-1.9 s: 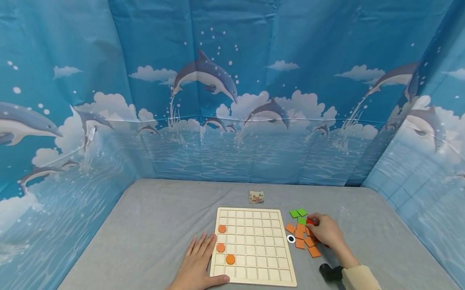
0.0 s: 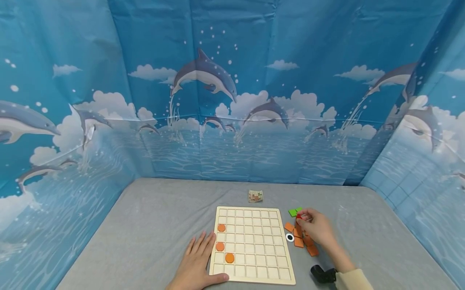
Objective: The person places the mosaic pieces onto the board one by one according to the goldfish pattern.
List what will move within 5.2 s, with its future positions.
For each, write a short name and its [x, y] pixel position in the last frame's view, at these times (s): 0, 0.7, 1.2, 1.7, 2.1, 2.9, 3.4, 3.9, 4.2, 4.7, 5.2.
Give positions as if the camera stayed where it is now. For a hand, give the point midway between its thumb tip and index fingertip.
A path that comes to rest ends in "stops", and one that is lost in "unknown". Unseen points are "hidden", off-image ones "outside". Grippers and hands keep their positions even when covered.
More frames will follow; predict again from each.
red quarter-circle tile: [299, 216] [270, 219] [254, 222] [244, 226] [241, 228] stops
right hand: [306, 218] [277, 220] [262, 223] [252, 225] [249, 227] [247, 228] [247, 228] [247, 229] [249, 228] [266, 223] [281, 222]

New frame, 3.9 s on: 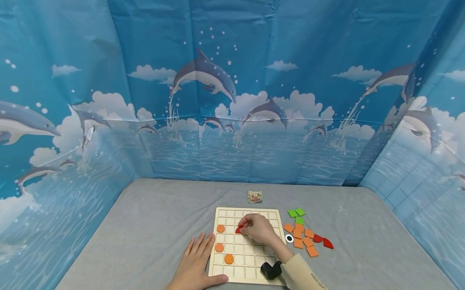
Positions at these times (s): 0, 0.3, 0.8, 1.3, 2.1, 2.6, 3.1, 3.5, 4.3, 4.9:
orange square tile: [288, 228] [288, 228] hidden hidden [289, 228] [288, 227] [288, 228] [288, 228] [286, 227] [272, 229]
right hand: [247, 229] [249, 229] [266, 223] [281, 222] [293, 228] [295, 228] [296, 230] [296, 230] [295, 224] [279, 226]

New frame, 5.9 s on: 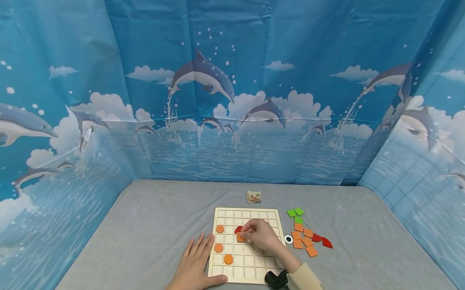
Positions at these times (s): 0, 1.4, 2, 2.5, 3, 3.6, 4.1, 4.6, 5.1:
right hand: [248, 234] [246, 237] [247, 238] [262, 237] [288, 238] [303, 244] [304, 247] stops

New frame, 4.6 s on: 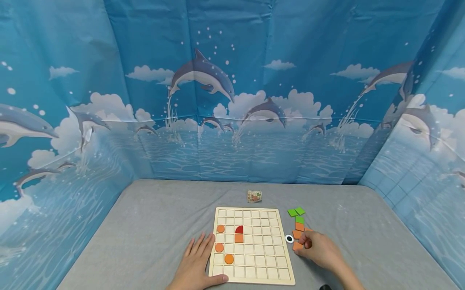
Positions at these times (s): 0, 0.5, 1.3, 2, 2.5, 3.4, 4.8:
orange square tile: [298, 246] [298, 246] [292, 246] [273, 242] [260, 239] [249, 239] [248, 238]
right hand: [304, 248] [305, 247] [299, 243] [279, 239] [265, 235] [255, 236] [255, 238]

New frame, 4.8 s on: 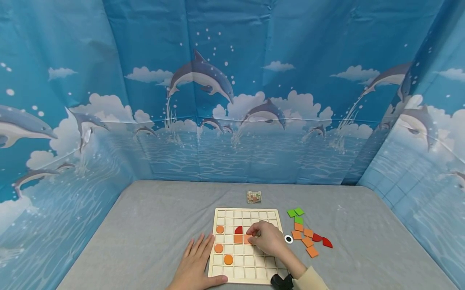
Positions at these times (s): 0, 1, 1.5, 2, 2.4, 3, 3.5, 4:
right hand: [254, 238] [266, 238] [289, 232] [299, 232] [303, 236] [303, 238] stops

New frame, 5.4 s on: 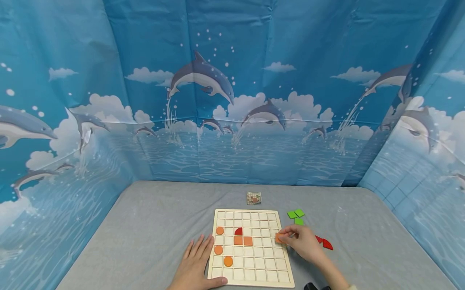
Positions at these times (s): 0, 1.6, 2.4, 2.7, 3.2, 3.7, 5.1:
orange square tile: [279, 238] [258, 242] stops
right hand: [285, 236] [265, 241] [263, 243] [263, 242] [264, 243] [280, 238] [298, 242]

